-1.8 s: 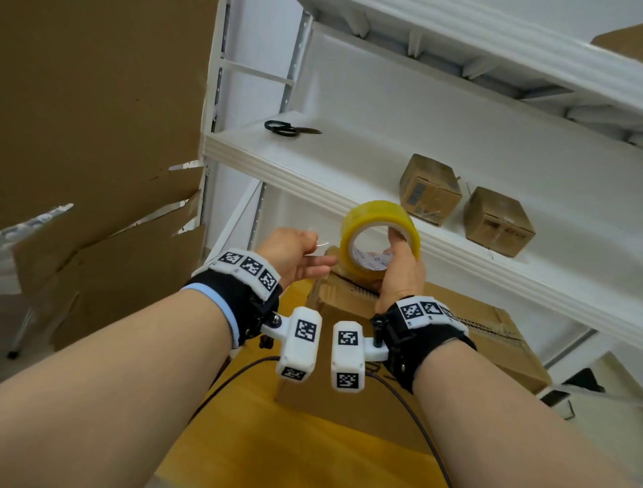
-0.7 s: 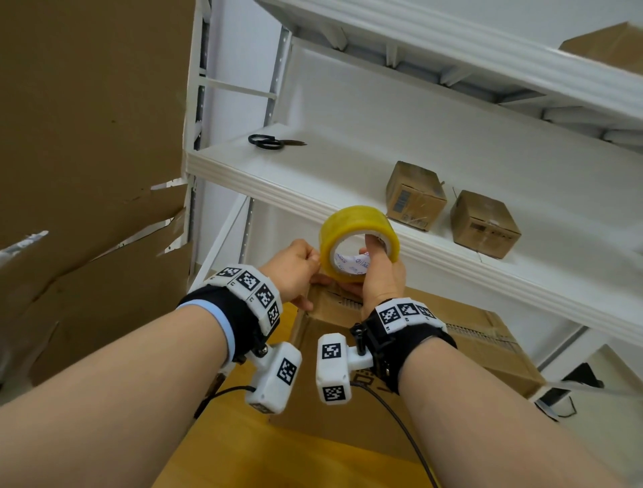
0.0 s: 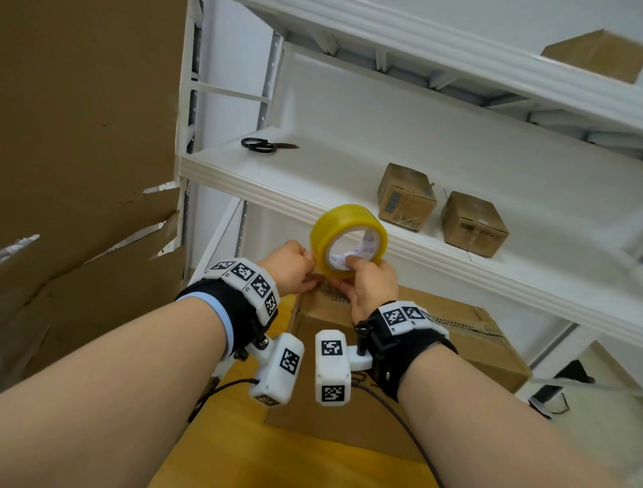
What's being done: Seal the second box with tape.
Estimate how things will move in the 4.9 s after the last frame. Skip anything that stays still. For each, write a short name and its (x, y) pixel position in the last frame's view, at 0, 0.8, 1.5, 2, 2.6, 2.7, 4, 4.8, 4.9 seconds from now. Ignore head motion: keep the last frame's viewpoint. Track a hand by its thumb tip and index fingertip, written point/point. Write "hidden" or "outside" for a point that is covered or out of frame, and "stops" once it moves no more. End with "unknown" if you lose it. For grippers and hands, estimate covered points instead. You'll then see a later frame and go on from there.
yellow roll of packing tape: (349, 241) (336, 249) (330, 254) (331, 257) (331, 255) (331, 256) (328, 257) (359, 250) (362, 254)
left hand: (307, 266)/(313, 264) (273, 270)/(281, 269) (276, 305)/(279, 306) (288, 311)/(292, 314) (295, 317)/(291, 327) (292, 322)/(285, 333) (324, 313)/(332, 278) (322, 310)/(326, 282) (321, 310)/(325, 282)
right hand: (347, 263)/(351, 257) (349, 248)/(351, 245) (341, 250)/(342, 249) (341, 250)/(343, 250) (340, 246)/(345, 249) (340, 247)/(344, 249) (336, 245)/(344, 251) (365, 231)/(376, 226) (368, 236)/(378, 232)

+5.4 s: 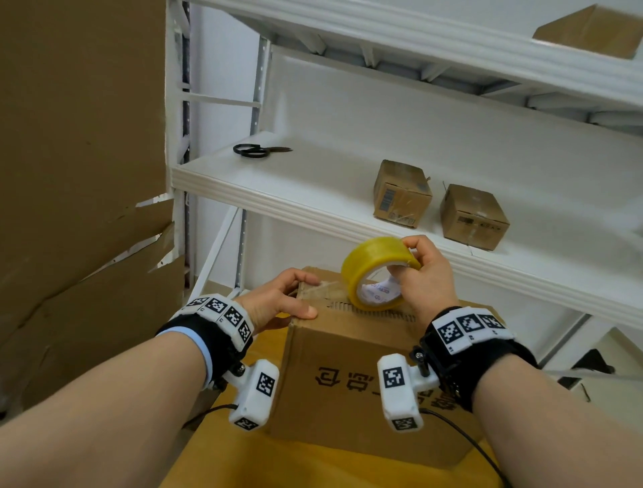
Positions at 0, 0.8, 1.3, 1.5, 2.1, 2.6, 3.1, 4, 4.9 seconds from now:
yellow roll of packing tape: (380, 274) (392, 281) (389, 282) (390, 283) (391, 283) (356, 278) (377, 281) (381, 286) (378, 290)
left hand: (317, 319)/(320, 286) (306, 286)/(320, 288) (319, 288)/(322, 286) (313, 283)/(322, 285) (346, 365)/(350, 270) (301, 361)/(315, 262) (304, 357)/(315, 258) (321, 358)/(317, 261) (303, 298)/(307, 258)
right hand: (390, 259)/(392, 251) (405, 269)/(406, 261) (402, 274)/(405, 259) (399, 277)/(404, 274) (400, 282)/(410, 280) (356, 294)/(377, 275) (393, 282)/(398, 264) (396, 295)/(401, 285) (394, 295)/(399, 287)

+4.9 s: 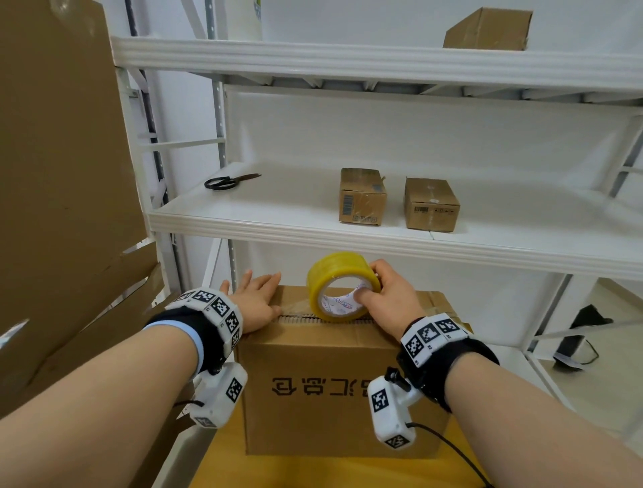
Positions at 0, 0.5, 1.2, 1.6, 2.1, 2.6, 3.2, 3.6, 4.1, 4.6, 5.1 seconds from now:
yellow roll of packing tape: (343, 287) (345, 286) (344, 286) (340, 286) (341, 284) (347, 285) (356, 286) (354, 287) (377, 287) stops
left hand: (280, 307)/(280, 272) (261, 301)/(272, 304) (308, 349)/(286, 300) (321, 357)/(296, 298) (322, 351)/(296, 295) (322, 349)/(297, 297) (345, 353)/(315, 297) (344, 353)/(315, 299) (345, 353)/(315, 300) (348, 354)/(320, 287) (365, 354)/(331, 293)
right hand: (357, 289)/(360, 281) (360, 290)/(366, 284) (358, 289)/(363, 283) (347, 296)/(358, 288) (346, 285)/(361, 285) (358, 291)/(367, 281) (369, 286)/(375, 275) (368, 291)/(375, 286) (391, 283)/(396, 284) (391, 289)/(392, 291) (384, 296)/(391, 291)

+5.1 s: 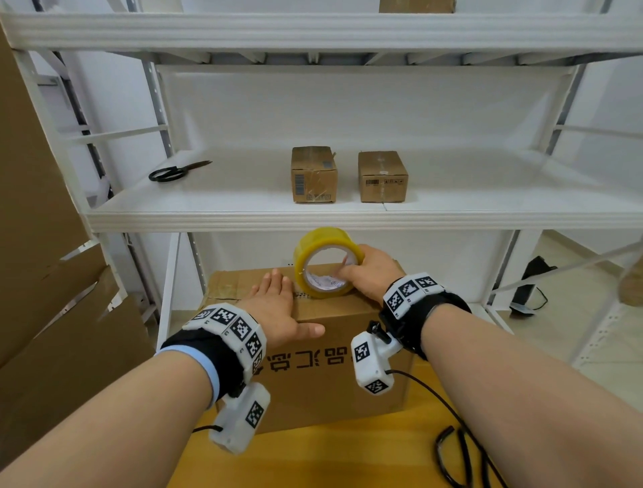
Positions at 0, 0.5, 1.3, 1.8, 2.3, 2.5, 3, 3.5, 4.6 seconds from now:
left hand: (322, 327)/(287, 273) (322, 328)/(286, 274) (329, 324)/(292, 276) (322, 337)/(284, 265) (316, 340)/(299, 269) (316, 340)/(299, 270) (316, 339)/(299, 268) (317, 337)/(294, 264) (330, 325)/(313, 307)
right hand: (336, 270)/(344, 265) (338, 267)/(352, 260) (342, 266)/(351, 264) (343, 267)/(352, 263) (336, 273)/(350, 263) (334, 273)/(350, 261) (337, 260)/(350, 259) (345, 252)/(352, 262) (338, 259)/(351, 276)

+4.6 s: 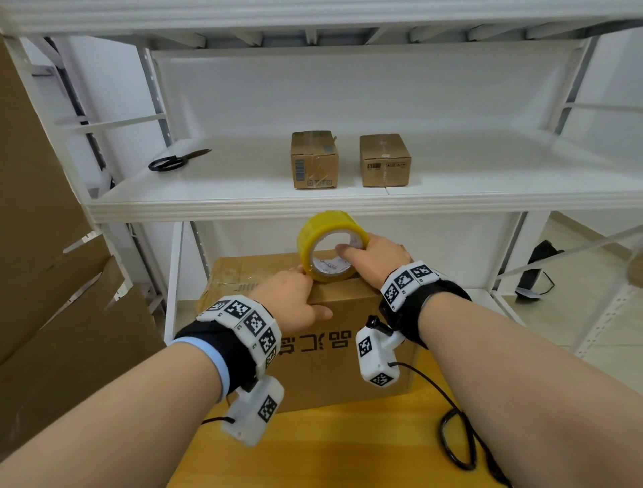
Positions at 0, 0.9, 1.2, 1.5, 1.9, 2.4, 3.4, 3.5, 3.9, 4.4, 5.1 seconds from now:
yellow roll of packing tape: (333, 247) (353, 245) (353, 245) (352, 244) (346, 246) (378, 244) (391, 244) (391, 243) (382, 242) (376, 243) (374, 244)
left hand: (332, 309)/(315, 292) (333, 309)/(311, 257) (349, 313)/(320, 254) (353, 321)/(326, 257) (350, 309)/(326, 265) (355, 308)/(326, 259) (372, 305)/(343, 261) (373, 305)/(342, 260) (383, 303)/(356, 260) (376, 304)/(330, 239) (375, 299)/(339, 262)
right hand: (340, 243)/(353, 260) (372, 239)/(375, 245) (372, 237)/(376, 245) (371, 237)/(375, 245) (354, 254)/(364, 254) (398, 242)/(401, 243) (410, 239)/(414, 231) (402, 236)/(417, 229) (389, 246)/(394, 248) (376, 251)/(390, 250) (385, 249)/(393, 250)

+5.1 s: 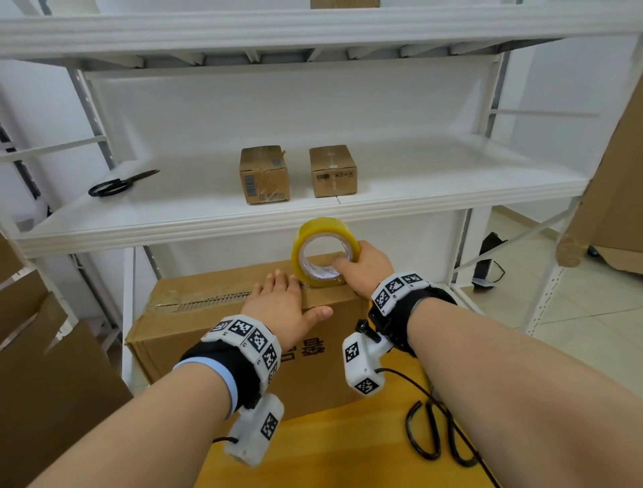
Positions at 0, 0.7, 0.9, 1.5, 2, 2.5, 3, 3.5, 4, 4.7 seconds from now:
yellow roll of packing tape: (325, 253) (326, 252) (330, 250) (341, 248) (338, 249) (340, 249) (354, 245) (350, 247) (369, 246) (371, 246)
left hand: (329, 306)/(294, 274) (328, 308)/(293, 274) (326, 309)/(293, 274) (344, 308)/(320, 300) (346, 306)/(302, 266) (345, 305)/(315, 269) (346, 306)/(317, 270) (364, 303)/(333, 265) (361, 302)/(327, 266) (377, 303)/(341, 262)
right hand: (336, 257)/(344, 257) (328, 256)/(340, 258) (343, 246)/(348, 257) (357, 244)/(361, 254) (353, 244)/(356, 256) (357, 243)/(362, 257) (354, 238)/(359, 253) (359, 249)/(360, 263) (381, 247)/(377, 258) (365, 262)/(364, 266)

